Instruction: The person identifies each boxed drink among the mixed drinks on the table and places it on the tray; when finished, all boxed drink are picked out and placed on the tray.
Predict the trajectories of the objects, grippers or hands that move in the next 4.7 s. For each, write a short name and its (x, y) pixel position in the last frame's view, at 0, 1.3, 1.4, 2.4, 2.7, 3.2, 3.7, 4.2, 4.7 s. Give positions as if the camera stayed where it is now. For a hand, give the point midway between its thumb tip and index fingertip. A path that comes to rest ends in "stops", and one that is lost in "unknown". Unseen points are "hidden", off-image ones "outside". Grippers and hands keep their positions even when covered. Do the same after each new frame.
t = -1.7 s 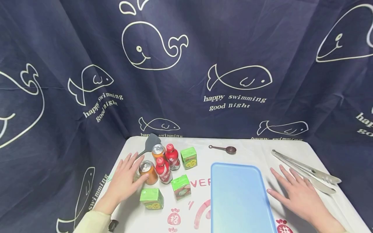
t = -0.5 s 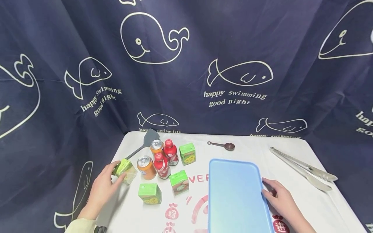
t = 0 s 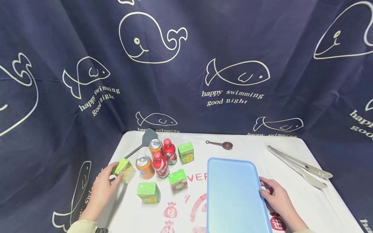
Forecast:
yellow-green drink carton: (125, 171) (126, 171) (126, 171) (122, 162) (125, 160) (137, 154) (151, 150) (167, 147) (194, 151)
left hand: (123, 169) (121, 169) (121, 169) (115, 159) (119, 156) (132, 149) (147, 144) (166, 142) (194, 145)

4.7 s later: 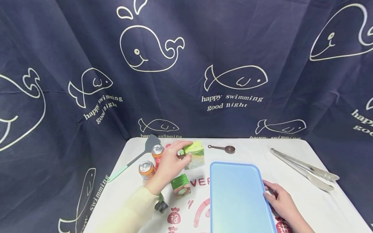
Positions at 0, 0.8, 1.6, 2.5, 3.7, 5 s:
yellow-green drink carton: (194, 155) (225, 163) (248, 171) stops
left hand: (194, 149) (226, 158) (250, 167) (252, 165) (226, 163) (177, 177)

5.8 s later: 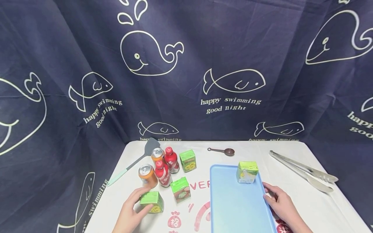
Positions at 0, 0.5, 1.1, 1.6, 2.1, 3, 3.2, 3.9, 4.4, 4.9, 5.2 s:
green lemon drink carton: (152, 202) (152, 202) (152, 202) (152, 202) (155, 201) (168, 199) (174, 198) (192, 190) (218, 188) (236, 186) (248, 189)
left hand: (155, 197) (154, 199) (153, 199) (153, 199) (156, 197) (168, 194) (174, 193) (194, 186) (222, 184) (241, 183) (252, 185)

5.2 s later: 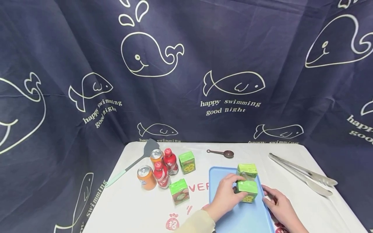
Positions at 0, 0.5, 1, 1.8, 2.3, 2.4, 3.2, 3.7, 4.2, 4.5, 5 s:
left hand: (251, 187) (258, 186) (258, 186) (250, 185) (228, 182) (224, 180) (191, 176) (185, 182) (182, 188) (181, 189) (180, 190)

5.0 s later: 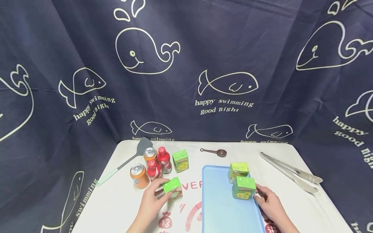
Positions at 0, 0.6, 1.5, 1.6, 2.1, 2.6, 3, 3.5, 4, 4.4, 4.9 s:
green and brown drink carton: (173, 188) (173, 188) (180, 185) (182, 183) (194, 177) (206, 173) (211, 171) (215, 171) stops
left hand: (174, 188) (174, 188) (181, 182) (183, 181) (194, 174) (207, 170) (213, 167) (217, 166) (218, 165) (217, 164) (199, 154)

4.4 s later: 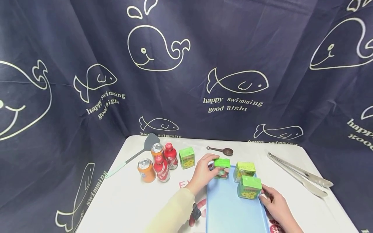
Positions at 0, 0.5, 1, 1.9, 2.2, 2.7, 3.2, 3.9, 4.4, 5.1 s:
green lemon drink carton: (187, 158) (187, 158) (188, 156) (189, 157) (189, 157) (189, 158) (191, 160) (195, 165) (202, 169) (219, 179)
left hand: (223, 163) (205, 152) (193, 151) (194, 153) (193, 153) (194, 154) (195, 155) (201, 159) (208, 164) (227, 174)

